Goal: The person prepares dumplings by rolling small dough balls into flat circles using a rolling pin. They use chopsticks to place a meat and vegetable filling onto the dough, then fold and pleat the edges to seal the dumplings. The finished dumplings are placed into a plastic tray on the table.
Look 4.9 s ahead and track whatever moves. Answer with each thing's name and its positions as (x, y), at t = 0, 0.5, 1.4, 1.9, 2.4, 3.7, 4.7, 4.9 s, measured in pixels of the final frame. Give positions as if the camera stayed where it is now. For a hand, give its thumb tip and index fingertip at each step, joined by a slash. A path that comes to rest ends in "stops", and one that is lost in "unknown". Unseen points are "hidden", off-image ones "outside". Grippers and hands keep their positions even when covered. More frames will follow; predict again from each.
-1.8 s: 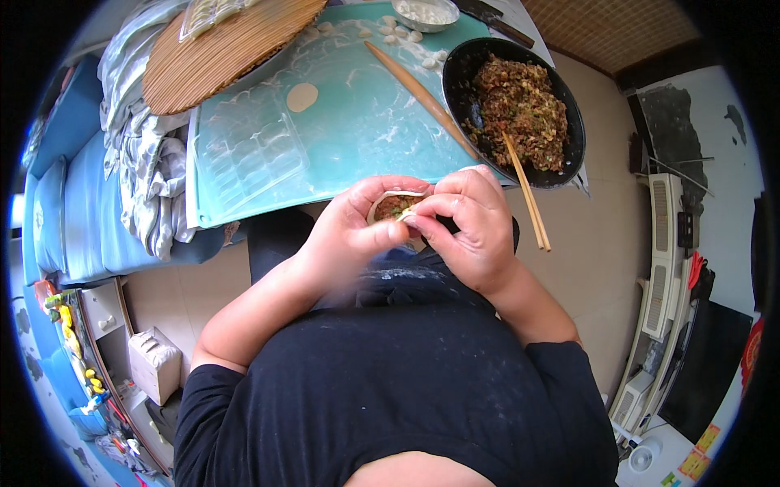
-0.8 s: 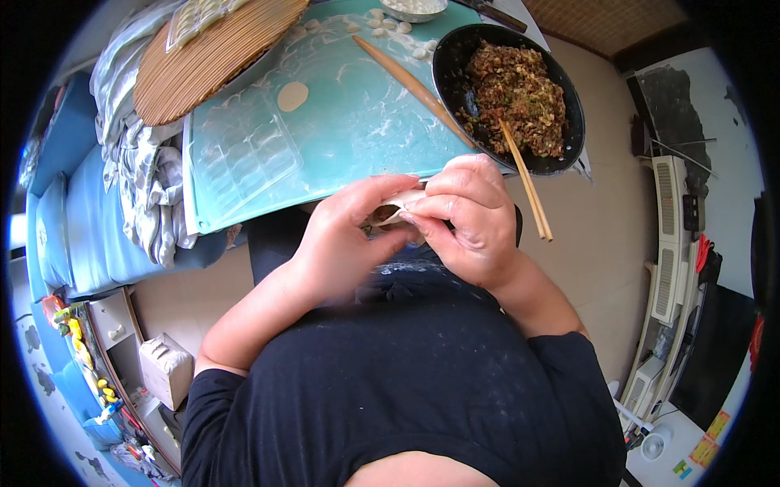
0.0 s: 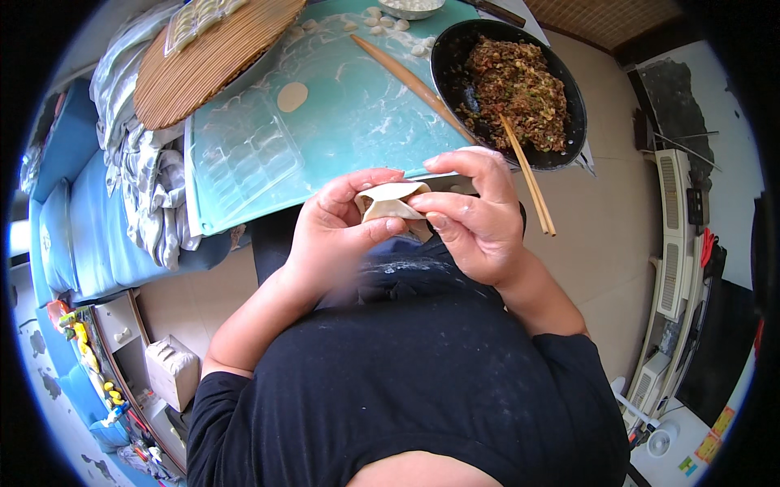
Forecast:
filled dumpling: (391, 202) (388, 197) (377, 187) (375, 191) (380, 190) (386, 209) (402, 180) (401, 182)
left hand: (399, 224)/(398, 172) (392, 221)/(388, 169) (390, 209)/(379, 161) (391, 208)/(379, 163) (393, 207)/(382, 162) (409, 220)/(405, 179) (370, 183)/(373, 168) (373, 183)/(373, 183)
right hand: (432, 211)/(426, 198) (445, 197)/(446, 183) (413, 206)/(414, 186) (411, 193)/(419, 186) (399, 203)/(398, 162) (408, 203)/(401, 189) (415, 199)/(416, 162) (409, 200)/(413, 168)

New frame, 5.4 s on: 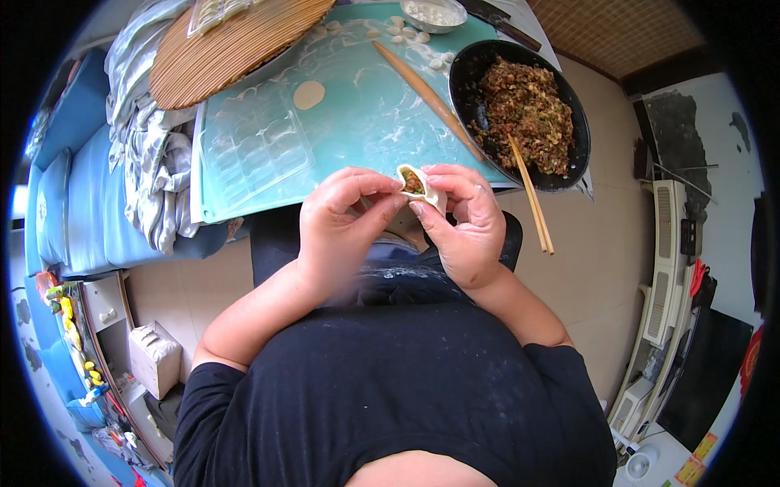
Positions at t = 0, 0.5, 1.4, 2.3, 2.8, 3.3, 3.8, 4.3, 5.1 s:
filled dumpling: (418, 186) (424, 185) (425, 190) (422, 195) (424, 196) (423, 198) (423, 204) (420, 209) (405, 194)
left hand: (397, 201)/(393, 189) (385, 191)/(389, 170) (402, 202)/(397, 187) (397, 197)/(397, 189) (399, 208)/(405, 182) (401, 204)/(405, 186) (403, 210)/(410, 194) (404, 218)/(416, 193) (405, 209)/(412, 182)
right hand: (416, 206)/(431, 181) (426, 204)/(439, 174) (416, 204)/(428, 179) (413, 208)/(422, 189) (419, 210)/(421, 182) (417, 212)/(421, 181) (413, 217)/(420, 181) (411, 222)/(414, 182) (420, 206)/(428, 182)

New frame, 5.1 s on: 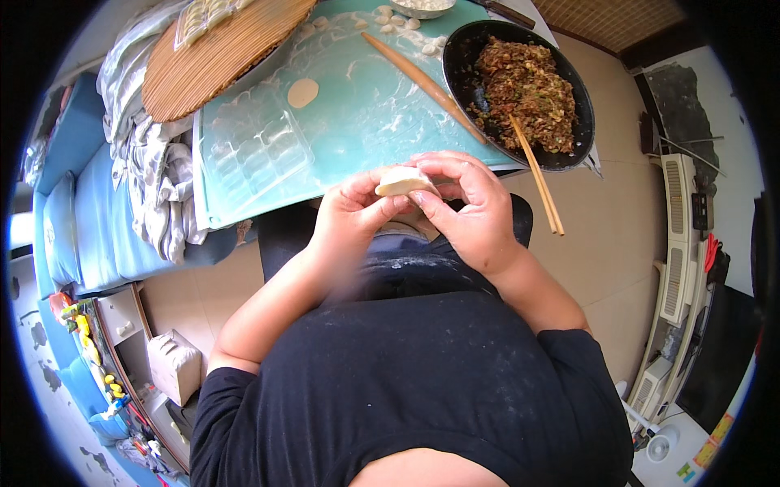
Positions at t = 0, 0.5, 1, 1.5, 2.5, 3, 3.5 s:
filled dumpling: (405, 184) (403, 194) (389, 199) (385, 207) (380, 214) (378, 195) (366, 193)
left hand: (406, 199)/(412, 170) (400, 193)/(411, 168) (394, 190)/(412, 173) (392, 192)/(410, 188) (389, 194)/(409, 196) (388, 188)/(392, 171) (390, 195)/(391, 168)
right hand: (420, 195)/(427, 169) (423, 196)/(442, 203) (420, 195)/(432, 205) (419, 191)/(429, 202) (408, 191)/(414, 203) (406, 191)/(416, 200) (411, 186)/(416, 191)

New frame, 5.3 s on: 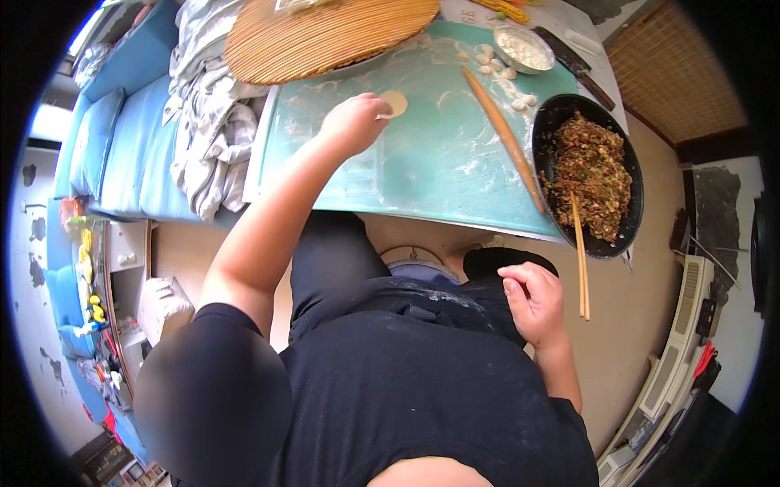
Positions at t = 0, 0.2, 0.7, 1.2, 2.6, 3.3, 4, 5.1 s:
round dough wrapper: (392, 103) (387, 107) (431, 98) (494, 179) (514, 203) (548, 170) (554, 187) (553, 199)
pair of wooden chopsticks: (581, 256) (581, 256) (586, 253) (608, 231) (604, 205) (614, 224) (625, 246) (621, 252)
left hand: (382, 122)/(386, 114) (384, 104)/(384, 93) (422, 92)/(416, 88) (466, 159)/(483, 159) (499, 191)/(509, 191) (525, 142)/(544, 152) (531, 163)/(548, 168) (522, 154)/(553, 176)
right hand: (505, 281)/(506, 274) (594, 287)/(600, 277) (572, 252)/(585, 237) (596, 205)/(592, 206) (598, 180)/(584, 181) (633, 215)/(612, 212) (654, 253)/(632, 242) (657, 264)/(636, 254)

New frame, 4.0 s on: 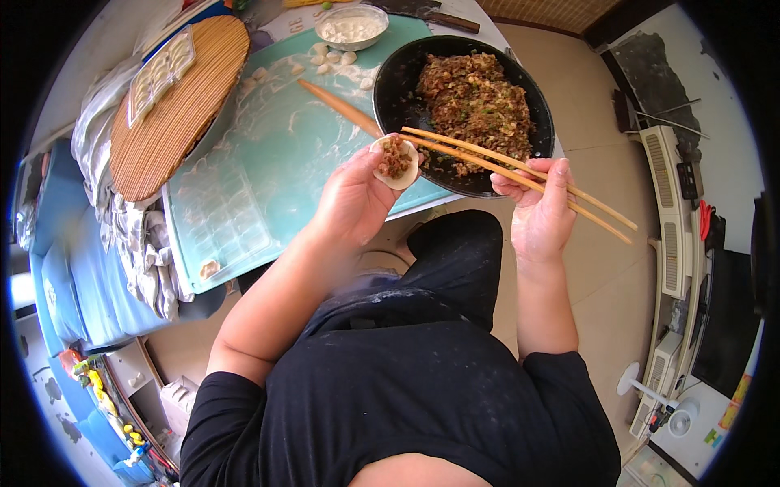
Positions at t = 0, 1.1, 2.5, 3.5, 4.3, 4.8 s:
round dough wrapper: (395, 161) (385, 177) (394, 181) (394, 187) (384, 196) (381, 204)
pair of wooden chopsticks: (518, 177) (516, 184) (527, 196) (535, 186) (504, 197) (503, 189)
left hand: (373, 145)/(400, 137) (346, 148)/(397, 146) (354, 151)/(408, 152) (359, 159)/(405, 160) (346, 166)/(398, 165) (338, 169)/(396, 170)
right hand: (565, 164)/(530, 165) (573, 176)/(541, 176) (579, 198)/(543, 191) (584, 176)/(552, 180) (558, 179)/(525, 188) (557, 170)/(527, 181)

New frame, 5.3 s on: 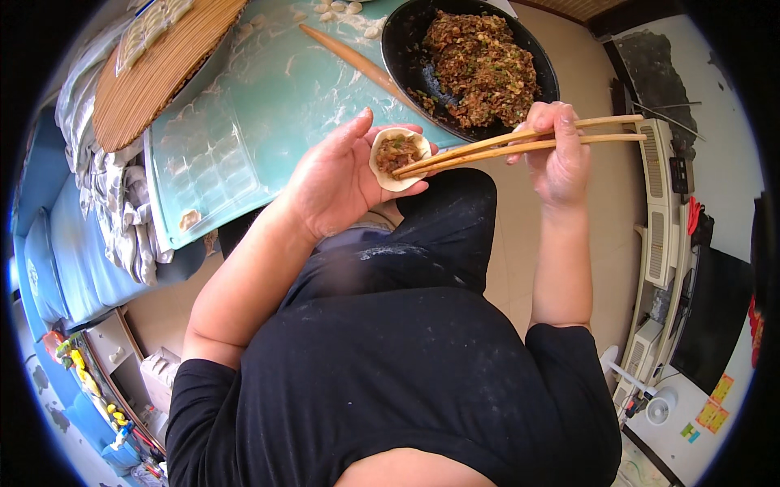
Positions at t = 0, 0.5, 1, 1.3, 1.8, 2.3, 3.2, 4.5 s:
round dough wrapper: (399, 158) (394, 156) (386, 156) (380, 154) (360, 165) (385, 166) (390, 182) (379, 196)
pair of wooden chopsticks: (520, 142) (513, 132) (503, 133) (520, 130) (540, 147) stops
left hand: (362, 107)/(420, 129) (355, 109)/(415, 127) (348, 110)/(407, 126) (342, 113)/(396, 125) (335, 137)/(375, 145) (360, 137)/(401, 144) (408, 206)/(412, 161) (396, 213)/(398, 172)
right hand: (570, 112)/(543, 129) (569, 104)/(544, 118) (554, 104)/(529, 122) (574, 113)/(548, 123) (540, 132)/(535, 150) (419, 205)/(420, 189) (409, 193)/(420, 183) (409, 194)/(408, 185)

